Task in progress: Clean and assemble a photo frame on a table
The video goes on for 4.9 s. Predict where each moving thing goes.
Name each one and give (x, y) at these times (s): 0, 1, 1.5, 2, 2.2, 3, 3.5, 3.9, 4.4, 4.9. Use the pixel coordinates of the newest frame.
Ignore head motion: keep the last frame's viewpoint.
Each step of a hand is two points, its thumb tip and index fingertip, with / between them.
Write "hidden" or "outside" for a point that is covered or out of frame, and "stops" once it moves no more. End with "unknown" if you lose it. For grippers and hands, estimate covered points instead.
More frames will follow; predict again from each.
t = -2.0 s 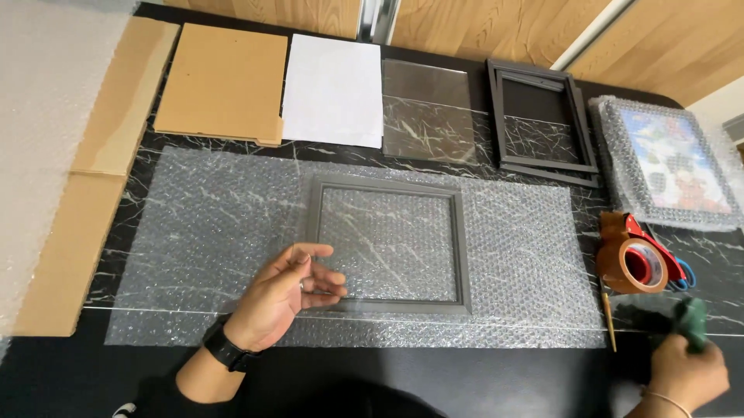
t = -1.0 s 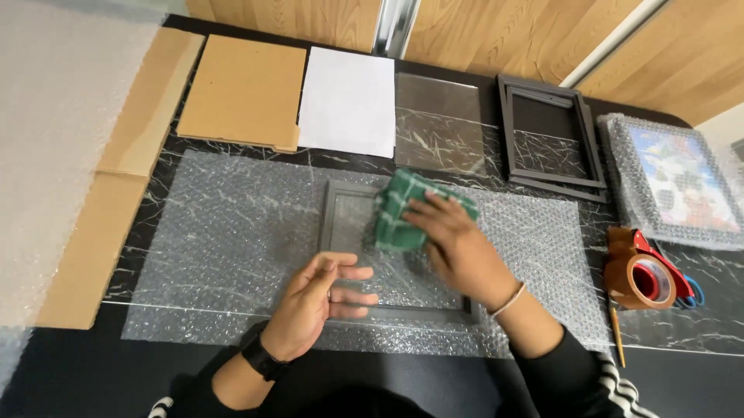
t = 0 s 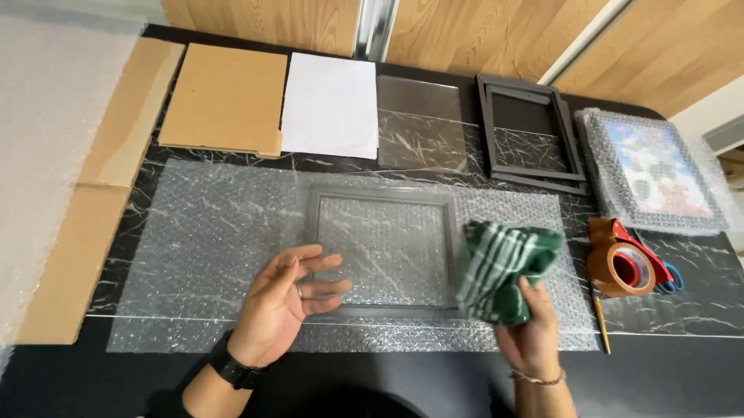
clear glass pane: (379, 246) (402, 254) (430, 255) (411, 254) (378, 259) (380, 246) (377, 247) (373, 249) (392, 247) (392, 238)
green checked cloth: (507, 271) (421, 269) (397, 274) (419, 231) (457, 234) (372, 231) (346, 222) (402, 252) (373, 262) (370, 240)
left hand: (294, 261)/(319, 252) (338, 280)/(337, 244) (352, 284)/(368, 251) (345, 276)/(360, 253) (317, 280)/(335, 258) (326, 260)/(339, 230) (338, 267)/(341, 245) (313, 252)/(327, 228) (336, 239)/(348, 223) (325, 225)/(347, 226)
right hand: (517, 284)/(511, 258) (451, 271)/(427, 260) (429, 277)/(390, 266) (442, 234)/(424, 224) (481, 239)/(463, 226) (394, 269)/(381, 229) (351, 266)/(333, 230) (415, 292)/(390, 256) (385, 299)/(359, 269) (375, 283)/(350, 251)

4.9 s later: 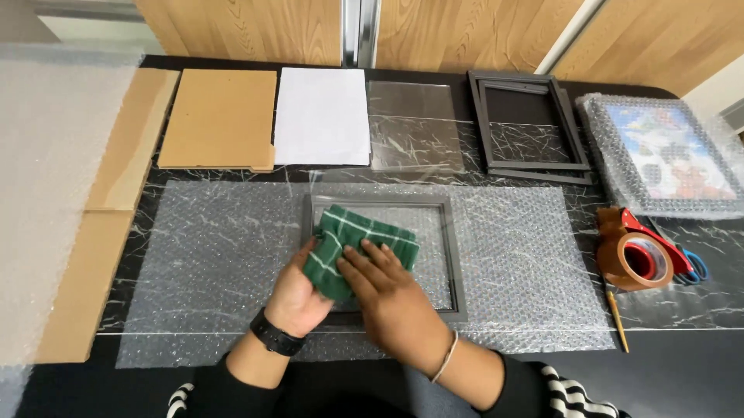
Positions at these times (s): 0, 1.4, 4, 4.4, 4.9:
clear glass pane: (384, 246) (399, 254) (382, 230) (396, 253) (378, 254)
green checked cloth: (358, 250) (378, 264) (691, 318) (674, 326) (674, 326)
left hand: (316, 238)/(338, 237) (338, 266)/(354, 234) (359, 222)/(354, 236) (338, 268)/(351, 238) (317, 267)/(316, 249)
right hand: (366, 293)/(338, 262) (403, 268)/(381, 263) (644, 329)/(673, 306) (492, 274)/(474, 261) (449, 274)/(443, 270)

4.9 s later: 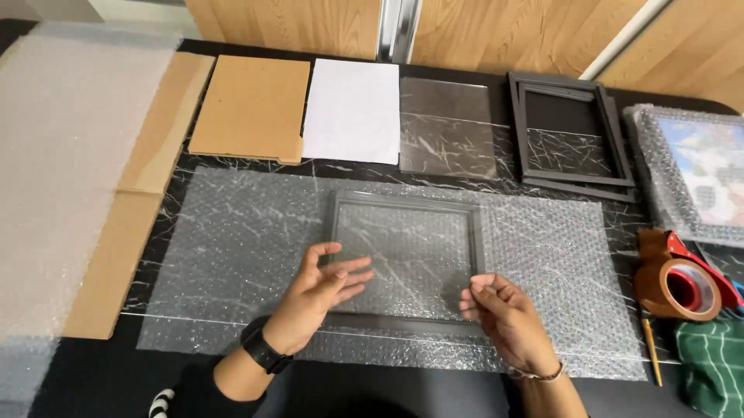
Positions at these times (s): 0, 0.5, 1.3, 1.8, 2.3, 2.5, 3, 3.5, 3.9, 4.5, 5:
left hand: (343, 272)/(343, 253) (345, 266)/(344, 251) (344, 261)/(321, 228) (342, 262)/(326, 229) (338, 259)/(326, 231) (336, 261)/(323, 233) (334, 256)/(324, 232) (336, 256)/(326, 233) (335, 257)/(325, 236) (334, 256)/(325, 234) (340, 258)/(327, 234)
right hand: (476, 289)/(471, 284) (475, 280)/(473, 267) (463, 278)/(470, 266) (465, 277)/(473, 260) (465, 277)/(474, 261) (466, 276)/(477, 264) (469, 275)/(478, 265) (465, 279)/(486, 266) (456, 283)/(482, 267) (464, 280)/(489, 261) (466, 289)/(482, 295)

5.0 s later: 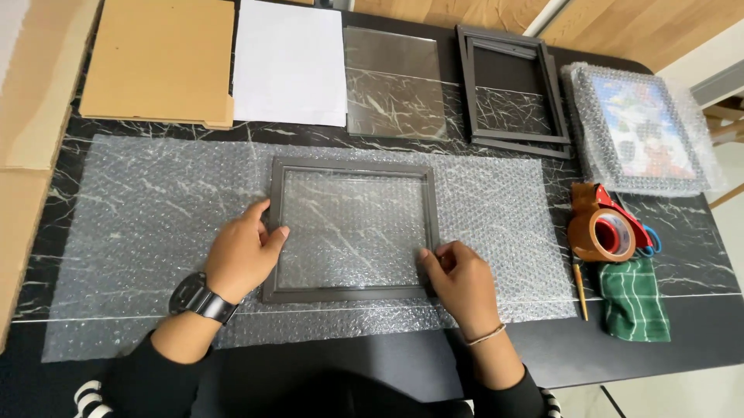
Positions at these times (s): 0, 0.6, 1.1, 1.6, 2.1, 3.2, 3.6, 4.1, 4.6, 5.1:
left hand: (287, 233)/(269, 208) (422, 293)/(426, 262) (440, 299)/(434, 274) (445, 296)/(435, 271) (441, 293)/(438, 270) (437, 288)/(446, 263) (381, 276)/(395, 244) (341, 283)/(340, 245) (339, 284)/(337, 247) (337, 272)/(322, 223)
right hand: (420, 254)/(435, 258) (547, 258)/(554, 260) (449, 234)/(446, 222) (437, 232)/(436, 207) (430, 228)/(437, 217) (452, 230)/(434, 203) (448, 232)/(433, 203) (423, 290)/(436, 229) (422, 278)/(430, 233) (420, 272)/(433, 222)

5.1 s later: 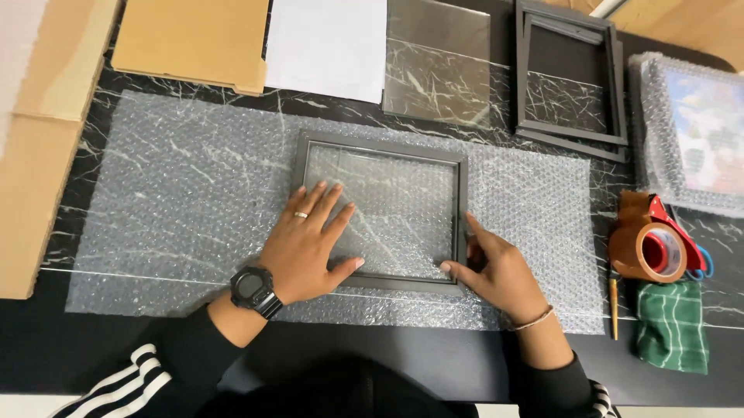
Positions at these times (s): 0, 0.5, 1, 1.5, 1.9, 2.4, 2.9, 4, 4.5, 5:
puppy photo print with white back: (327, 43) (327, 43) (327, 43) (327, 43) (327, 17) (323, 5) outside (429, 130) (420, 155) (430, 157)
left hand: (360, 260)/(350, 207) (358, 261)/(349, 208) (305, 194)/(282, 158) (306, 192)/(290, 173) (303, 186)/(292, 174) (302, 187)/(290, 179) (306, 187)/(292, 181) (323, 107)/(310, 97) (280, 113)/(294, 114) (298, 119)/(302, 110)
right hand: (446, 268)/(466, 217) (441, 265)/(457, 219) (447, 244)/(468, 208) (335, 95)/(342, 62) (322, 86)/(323, 56) (320, 67)/(321, 59) outside (533, 139)/(528, 133) (525, 161)/(531, 157) (529, 153)/(537, 129)

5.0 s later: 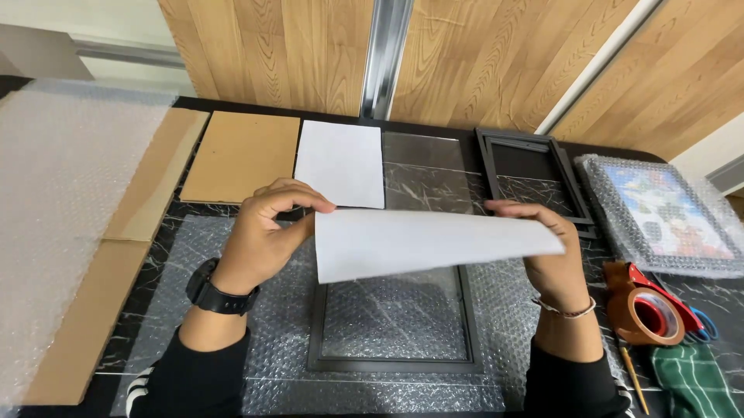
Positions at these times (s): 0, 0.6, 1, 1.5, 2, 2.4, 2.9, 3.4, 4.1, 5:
puppy photo print with white back: (424, 240) (414, 219) (411, 237) (414, 207) (429, 194) (419, 230) (419, 204) (404, 206) (378, 166) (380, 272)
left hand: (326, 218)/(330, 211) (329, 212)/(323, 202) (319, 214)/(322, 206) (315, 211)/(324, 203) (336, 224)/(330, 221) (325, 218)/(335, 209) (339, 217)/(327, 191) (324, 203)/(312, 187) (347, 202)/(338, 184) (335, 234)/(337, 215)
right hand: (499, 231)/(500, 213) (492, 217)/(495, 211) (505, 225)/(507, 214) (512, 233)/(503, 218) (498, 231)/(509, 208) (498, 229)/(501, 222) (492, 218)/(501, 207) (491, 217)/(498, 212) (455, 225)/(458, 213) (436, 239)/(432, 236)

